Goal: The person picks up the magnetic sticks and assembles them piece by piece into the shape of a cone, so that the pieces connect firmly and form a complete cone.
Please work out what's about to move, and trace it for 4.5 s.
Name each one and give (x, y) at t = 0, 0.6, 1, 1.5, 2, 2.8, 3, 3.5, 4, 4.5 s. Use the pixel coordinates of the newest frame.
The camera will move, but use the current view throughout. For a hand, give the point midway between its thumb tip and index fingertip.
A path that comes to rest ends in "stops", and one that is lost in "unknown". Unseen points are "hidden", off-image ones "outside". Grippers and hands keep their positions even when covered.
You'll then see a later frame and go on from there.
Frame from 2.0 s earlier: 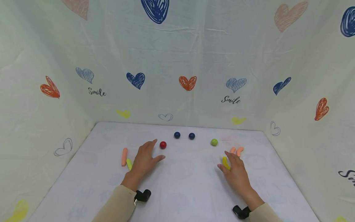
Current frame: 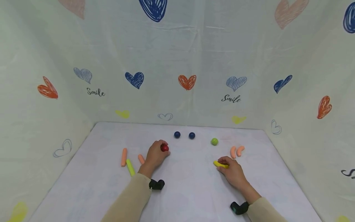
red magnetic ball: (165, 148) (175, 157) (176, 159) (178, 160) stops
yellow curved magnetic stick: (220, 165) (216, 165) (212, 164) (212, 161) (205, 159) (204, 157) (203, 158) (202, 158) (196, 157) (191, 160)
left hand: (166, 150) (175, 158) (176, 161) (178, 162) stops
right hand: (218, 166) (213, 168) (211, 164) (210, 162) (204, 161) (202, 160) (201, 160) (203, 160) (196, 160) (190, 162)

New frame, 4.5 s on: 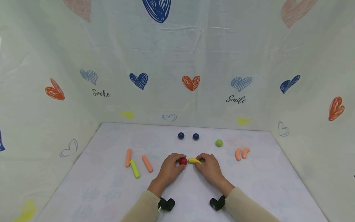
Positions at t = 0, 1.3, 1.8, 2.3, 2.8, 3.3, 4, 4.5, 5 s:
yellow curved magnetic stick: (195, 161) (193, 162) (192, 163) (192, 163) (192, 163) (188, 170) (182, 171) (178, 170) (178, 170)
right hand: (194, 164) (193, 166) (192, 166) (192, 167) (192, 167) (190, 171) (186, 175) (191, 174) (198, 171)

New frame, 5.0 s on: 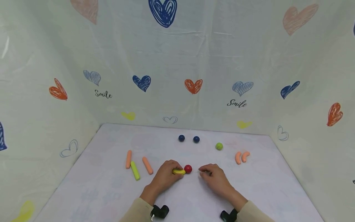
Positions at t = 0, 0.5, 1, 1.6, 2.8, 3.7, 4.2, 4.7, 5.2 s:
right hand: (199, 174) (218, 164) (235, 158) (238, 161) (244, 156) (246, 158) (246, 158) (245, 160) (246, 164)

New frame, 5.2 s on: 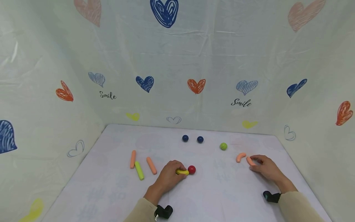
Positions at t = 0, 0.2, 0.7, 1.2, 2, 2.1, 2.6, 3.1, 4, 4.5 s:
pink curved magnetic stick: (250, 162) (249, 165) (250, 165) (250, 164) (247, 160) (244, 158) (216, 159) (202, 163) (198, 163) (197, 162)
right hand: (251, 164) (251, 167) (252, 164) (250, 164) (245, 160) (241, 159) (213, 159) (198, 164) (195, 164) (195, 164)

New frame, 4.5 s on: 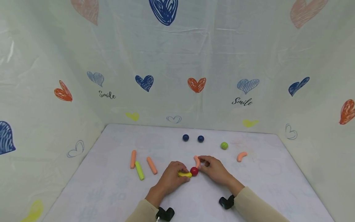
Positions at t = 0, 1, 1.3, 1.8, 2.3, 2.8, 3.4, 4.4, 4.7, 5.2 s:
yellow curved magnetic stick: (185, 175) (186, 176) (190, 178) (192, 180) stops
dark blue magnetic ball: (186, 138) (186, 138) (186, 138) (186, 138) (186, 138) (186, 138) (186, 138) (184, 147) (185, 154) (186, 157)
left hand: (188, 179) (186, 180) (190, 182) (191, 184) (186, 161) (183, 138) (186, 137) (183, 149) (184, 156) (186, 158)
right hand: (196, 164) (197, 167) (195, 171) (196, 172) stops

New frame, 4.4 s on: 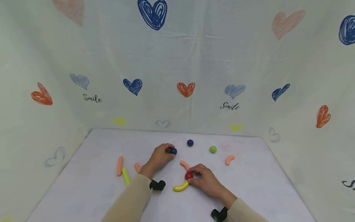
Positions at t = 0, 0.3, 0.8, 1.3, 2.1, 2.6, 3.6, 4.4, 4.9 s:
red magnetic ball: (189, 176) (189, 176) (189, 176) (189, 176) (189, 177) (189, 178) (187, 183) (183, 184) (177, 179)
yellow curved magnetic stick: (181, 187) (181, 187) (181, 187) (181, 187) (181, 187) (182, 187) (177, 182) (177, 182) (174, 168)
pink curved magnetic stick: (185, 165) (185, 165) (185, 165) (185, 165) (185, 165) (185, 165) (195, 172) (193, 181) (188, 184)
dark blue magnetic ball: (173, 151) (174, 158) (176, 161) (176, 161) (178, 162) (178, 162) (193, 165) (196, 169) (197, 176)
left hand: (172, 153) (174, 160) (175, 162) (176, 162) (175, 169) (179, 182) (174, 184) (184, 186) (176, 181)
right hand: (185, 178) (186, 178) (186, 178) (186, 178) (186, 179) (186, 179) (187, 186) (195, 170) (194, 178)

